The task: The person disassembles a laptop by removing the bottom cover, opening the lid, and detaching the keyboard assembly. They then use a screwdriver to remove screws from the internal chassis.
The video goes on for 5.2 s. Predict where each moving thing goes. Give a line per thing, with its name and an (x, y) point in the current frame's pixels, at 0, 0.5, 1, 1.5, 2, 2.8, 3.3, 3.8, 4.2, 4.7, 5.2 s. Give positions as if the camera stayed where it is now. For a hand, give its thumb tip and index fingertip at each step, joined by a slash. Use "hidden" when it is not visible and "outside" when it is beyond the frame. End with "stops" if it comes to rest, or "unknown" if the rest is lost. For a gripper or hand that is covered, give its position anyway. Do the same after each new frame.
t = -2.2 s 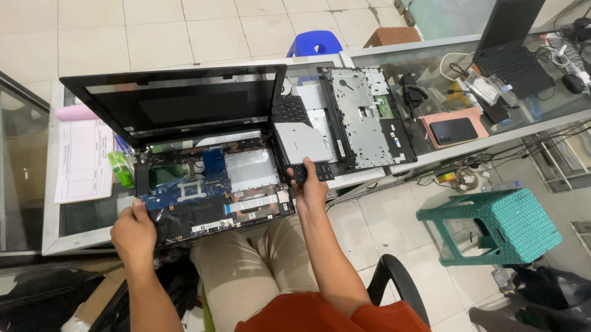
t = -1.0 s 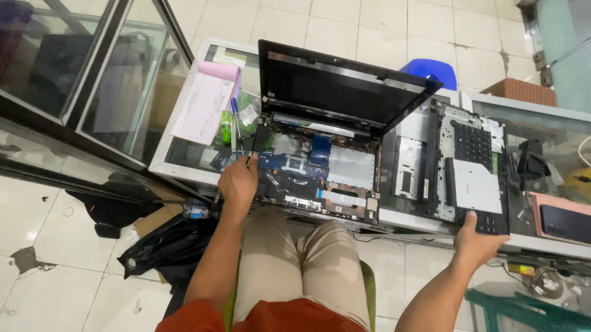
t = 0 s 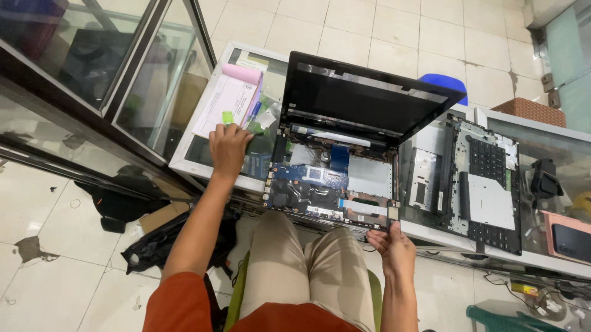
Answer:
open black laptop with exposed motherboard: (340, 154) (340, 151) (339, 149) (339, 149) (339, 147) (339, 152) (338, 152) (344, 142) stops
blue-handled screwdriver: (254, 113) (250, 112) (247, 102) (298, 174) (418, 235) (404, 246) (406, 247) (375, 205) hidden hidden hidden
left hand: (255, 141)/(249, 140) (247, 137)/(247, 141) (240, 127)/(240, 119) (273, 193)/(280, 187) (271, 178)/(258, 172) (281, 128)/(274, 116) (279, 123)/(277, 117) (287, 93)/(287, 84) (291, 83)/(294, 73) (290, 80)/(291, 74) (289, 74)/(290, 67)
right hand: (396, 228)/(384, 235) (383, 228)/(370, 251) (349, 206)/(344, 219) (306, 183)/(307, 170) (410, 228)/(407, 231) (396, 233)/(394, 240) (396, 234)/(395, 242) (367, 205)/(367, 201) (294, 153)/(290, 135) (299, 161)/(294, 130) (295, 160)/(290, 134)

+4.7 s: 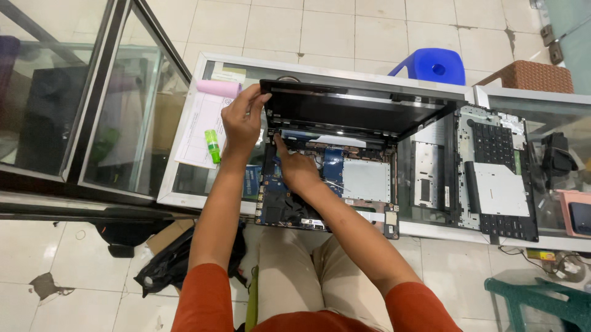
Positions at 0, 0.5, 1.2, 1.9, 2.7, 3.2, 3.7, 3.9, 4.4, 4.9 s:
blue-handled screwdriver: hidden hidden hidden hidden (405, 193) (390, 181) (382, 177) (393, 182) (335, 216) (331, 233)
left hand: (266, 99)/(266, 93) (264, 90)/(264, 83) (278, 60)/(275, 56) (276, 157)/(276, 146) (296, 189)/(287, 182) (293, 187)/(287, 180) (284, 184)/(286, 177) (270, 184)/(272, 173) (267, 216)/(252, 218) (286, 217)/(281, 211)
right hand: (292, 175)/(281, 143) (288, 173)/(279, 146) (299, 173)/(279, 144) (284, 170)/(282, 147) (416, 196)/(418, 187) (399, 183)/(399, 174) (388, 179)/(390, 170) (398, 182)/(399, 173) (333, 243)/(324, 212) (341, 244)/(331, 215)

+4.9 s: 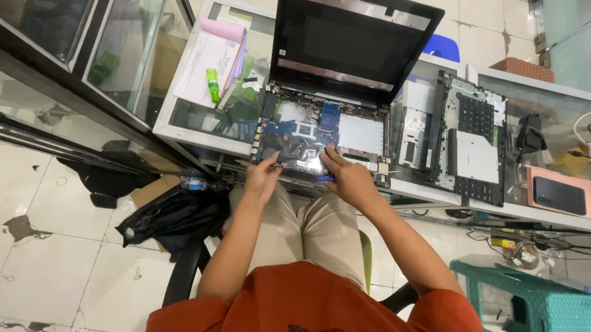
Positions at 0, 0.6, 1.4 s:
blue-handled screwdriver: (321, 178) (323, 176) (411, 187)
left hand: (279, 162)/(275, 157) (282, 173)/(276, 176) (311, 175)/(308, 183)
right hand: (329, 189)/(323, 161) (325, 189)/(323, 165) (428, 183)/(406, 184)

